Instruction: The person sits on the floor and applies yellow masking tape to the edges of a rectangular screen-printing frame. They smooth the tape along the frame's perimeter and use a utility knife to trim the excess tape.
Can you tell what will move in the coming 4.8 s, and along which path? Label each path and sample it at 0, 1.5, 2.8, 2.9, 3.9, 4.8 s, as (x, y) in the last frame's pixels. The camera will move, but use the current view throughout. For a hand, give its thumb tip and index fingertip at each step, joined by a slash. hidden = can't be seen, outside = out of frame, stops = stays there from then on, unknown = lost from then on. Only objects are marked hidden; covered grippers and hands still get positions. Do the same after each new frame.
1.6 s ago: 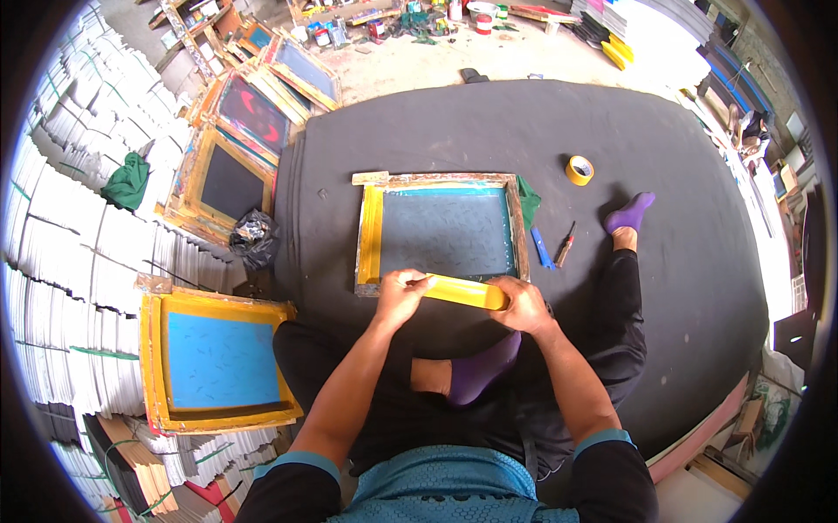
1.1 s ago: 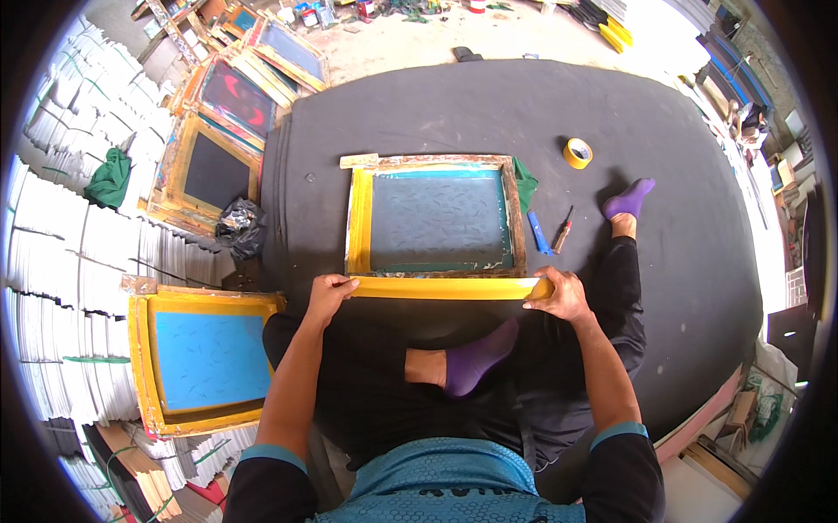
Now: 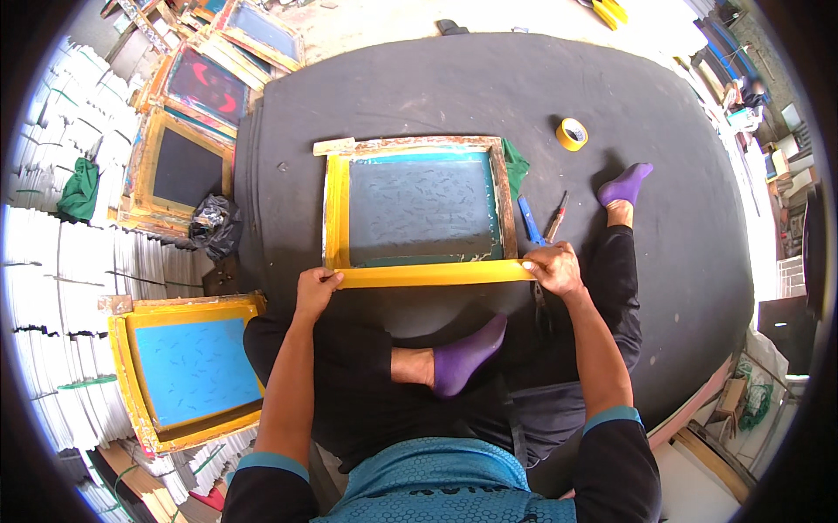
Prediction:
blue utility knife: (529, 221) (529, 221) (525, 240) (524, 245) (515, 271) (534, 251)
right hand: (527, 266)/(530, 259) (512, 263)/(522, 252) (530, 248)/(535, 230) (526, 262)/(532, 240) (515, 298)/(521, 270) (531, 261)/(545, 254)

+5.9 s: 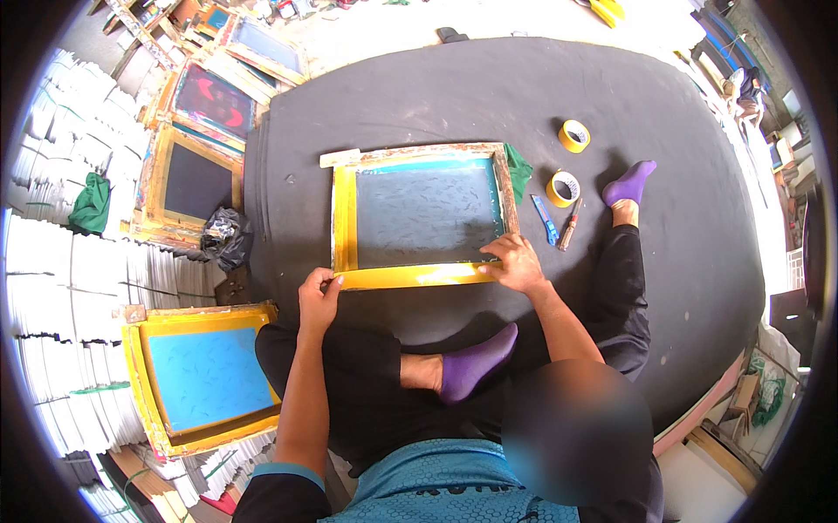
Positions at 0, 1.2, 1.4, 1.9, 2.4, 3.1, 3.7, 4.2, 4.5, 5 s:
strip of yellow tape: (414, 276) (424, 251) (426, 250) (428, 255) (424, 253) (428, 270) (427, 262) (428, 272) stops
left hand: (340, 278)/(334, 278) (336, 255)/(332, 255) (342, 256)/(337, 256) (345, 261)/(340, 261) (338, 259)/(332, 249) (345, 279)/(347, 278) (342, 274)/(347, 269) (342, 284)/(345, 284) stops
right hand: (484, 265)/(487, 251) (516, 243)/(518, 240) (515, 242)/(519, 242) (512, 246)/(516, 241) (511, 245)/(521, 242) (516, 263)/(512, 257) (511, 256)/(508, 255) (512, 265)/(510, 265) stops

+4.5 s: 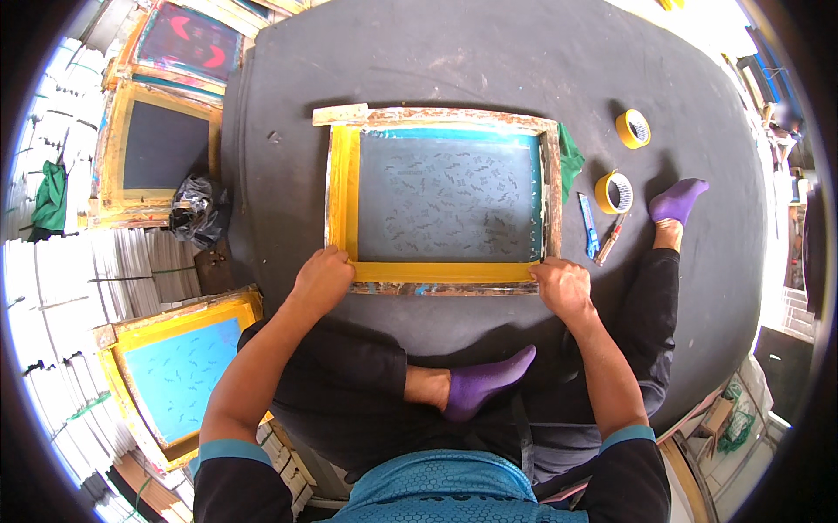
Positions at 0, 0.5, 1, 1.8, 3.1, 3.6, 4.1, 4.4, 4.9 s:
left hand: (341, 275)/(342, 274) (344, 276)/(344, 275) (348, 279)/(346, 276) (351, 279)/(348, 273) (351, 278)/(348, 273) (350, 279)/(348, 275) (349, 273)/(347, 268) (384, 273)/(378, 249) (427, 299)/(428, 267)
right hand: (542, 275)/(537, 273) (544, 276)/(538, 275) (544, 276)/(538, 276) (544, 277)/(540, 279) (542, 277)/(539, 278) (545, 276)/(544, 276) (548, 267)/(549, 267) (532, 269)/(536, 254) (499, 301)/(507, 270)

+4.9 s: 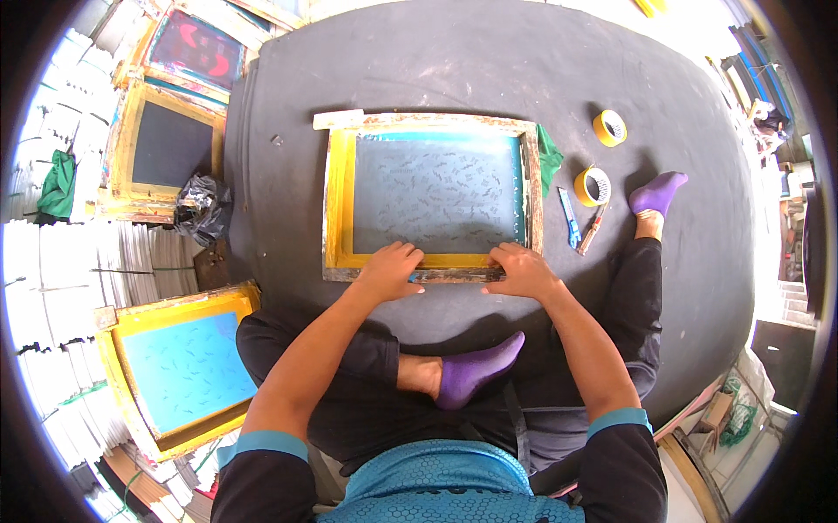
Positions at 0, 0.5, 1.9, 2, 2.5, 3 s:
left hand: (419, 291)/(419, 261) (371, 292)/(364, 261) (342, 238)/(331, 245) stops
right hand: (487, 291)/(494, 262) (485, 290)/(492, 260) (348, 290)/(354, 267) (350, 286)/(358, 263) (369, 285)/(392, 265) (348, 276)/(372, 265)

